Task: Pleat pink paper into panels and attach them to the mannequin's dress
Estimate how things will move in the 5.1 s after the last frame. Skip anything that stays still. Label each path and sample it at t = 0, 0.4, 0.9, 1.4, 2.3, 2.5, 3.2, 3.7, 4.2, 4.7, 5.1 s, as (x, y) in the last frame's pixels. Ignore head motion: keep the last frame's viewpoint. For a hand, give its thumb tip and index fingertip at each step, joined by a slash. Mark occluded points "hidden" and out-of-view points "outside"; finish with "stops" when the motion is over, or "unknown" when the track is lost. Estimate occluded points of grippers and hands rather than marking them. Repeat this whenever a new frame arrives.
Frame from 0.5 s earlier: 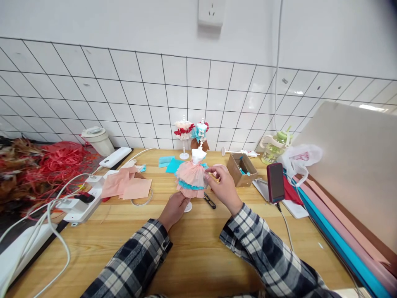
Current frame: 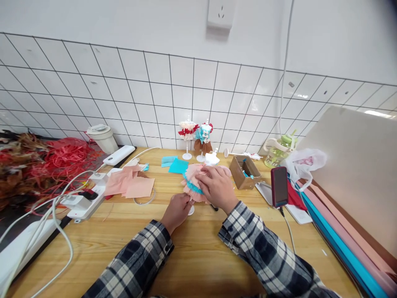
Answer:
small mannequin with pink and blue paper dress: (198, 180) (199, 180) (199, 181) (198, 181) (196, 176) (197, 176) (196, 175) (190, 171) (195, 173) (195, 177) (184, 172)
left hand: (193, 201)/(192, 206) (192, 199)/(192, 204) (191, 200)/(190, 204) (192, 200)/(191, 204) (189, 197)/(189, 201) (191, 198)/(191, 200) (189, 196)/(190, 200) (184, 195)/(186, 198) (186, 197)/(188, 199) (188, 200)/(193, 202) (182, 195)/(186, 196)
right hand: (200, 182)/(196, 177) (203, 186)/(196, 177) (201, 187)/(195, 176) (200, 185)/(196, 176) (202, 195)/(197, 180) (199, 191)/(196, 177) (202, 190)/(199, 176) (216, 197)/(216, 184) (213, 180)/(210, 174) (205, 180)/(206, 182) (209, 194)/(207, 194)

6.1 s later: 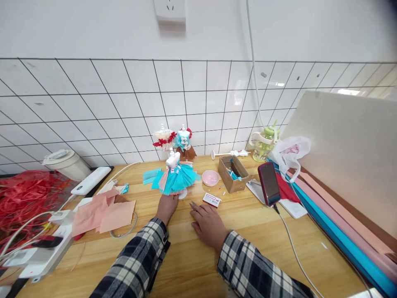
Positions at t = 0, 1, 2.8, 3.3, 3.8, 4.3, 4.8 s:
thin roll of white tape: (124, 226) (124, 226) hidden (159, 236) (174, 223) (180, 221) (177, 219)
black thread snips: (194, 205) (194, 205) (196, 225) (193, 239) (194, 243) (196, 231) (189, 243)
left hand: (178, 192)/(180, 187) (153, 225)/(160, 221) unknown
right hand: (193, 224)/(190, 215) (208, 211)/(204, 210) (203, 216)/(199, 213) (188, 222)/(184, 226) (183, 233)/(183, 228) (192, 219)/(189, 213) (187, 230)/(185, 228)

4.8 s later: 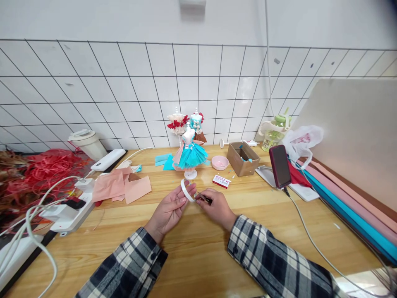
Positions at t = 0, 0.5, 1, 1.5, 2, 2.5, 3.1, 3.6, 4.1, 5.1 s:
thin roll of white tape: (189, 191) (195, 197) (193, 196) (194, 192) (197, 191) (195, 197) (189, 199) (189, 199) stops
black thread snips: (204, 199) (212, 192) (208, 201) (208, 202) (208, 202) (210, 197) (207, 200) (206, 201) (204, 203) (206, 199)
left hand: (187, 201)/(188, 182) (197, 208)/(198, 190) (198, 209)/(198, 197) (195, 207)/(200, 195) (194, 206)/(199, 201) (197, 214)/(200, 206) (197, 212)/(197, 213) (196, 213)/(196, 214) stops
right hand: (198, 201)/(196, 200) (203, 193)/(200, 196) (196, 205)/(197, 206) (197, 204)/(196, 206) (199, 200)/(200, 204) (198, 201)/(200, 203) (198, 203)/(198, 205) (199, 202)/(196, 203) (203, 205)/(200, 204) (203, 201)/(201, 202)

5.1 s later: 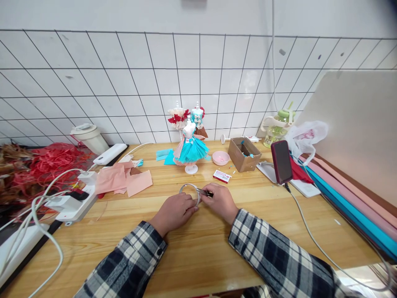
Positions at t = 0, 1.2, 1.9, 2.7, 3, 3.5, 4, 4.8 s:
thin roll of white tape: (190, 195) (188, 192) (188, 188) (167, 178) (172, 178) (172, 178) (176, 183) (175, 184)
black thread snips: (206, 193) (207, 188) (200, 193) (198, 191) (195, 193) (194, 195) (193, 195) (206, 187)
left hand: (197, 208)/(194, 209) (192, 204)/(195, 201) (193, 190)/(196, 192) (180, 186)/(174, 177) (186, 189)/(180, 179) (190, 191)/(183, 178) (192, 192)/(184, 181) (186, 189)/(184, 187)
right hand: (202, 195)/(201, 196) (198, 194)/(202, 196) (193, 198)/(195, 200) (199, 190)/(197, 199) (195, 195)/(197, 203) (195, 194)/(196, 203) (194, 196)/(196, 204) (200, 188)/(198, 192)

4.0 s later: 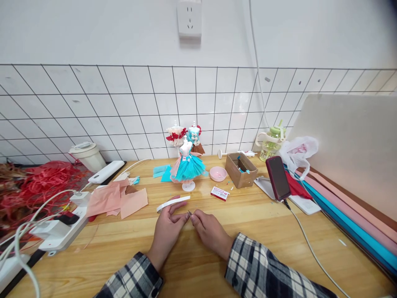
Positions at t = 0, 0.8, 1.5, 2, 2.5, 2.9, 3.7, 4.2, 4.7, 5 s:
thin roll of white tape: (173, 203) (172, 204) (175, 207) (164, 204) (168, 204) stops
black thread snips: (191, 215) (204, 207) (203, 211) (198, 214) (192, 217) stops
left hand: (189, 212)/(181, 200) (183, 209)/(181, 207) (191, 216)/(186, 202) (182, 209)/(174, 194) (186, 212)/(179, 196) (188, 213)/(180, 197) stops
right hand: (192, 217)/(193, 225) (198, 209)/(196, 212) (192, 218)/(195, 221) (193, 217)/(190, 212) (194, 215)/(191, 229) (193, 215)/(192, 230) stops

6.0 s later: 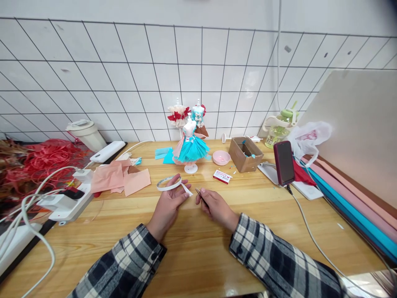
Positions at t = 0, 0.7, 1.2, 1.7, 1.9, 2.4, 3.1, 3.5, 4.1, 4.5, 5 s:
right hand: (201, 188)/(197, 205) (195, 195)/(197, 210) (194, 195)/(198, 209) (195, 193)/(196, 208) (195, 193)/(197, 208) (193, 194)/(199, 207) (195, 193)/(199, 207) (196, 197)/(198, 200) (200, 192)/(198, 207) (196, 195)/(195, 209) (195, 195)/(196, 208)

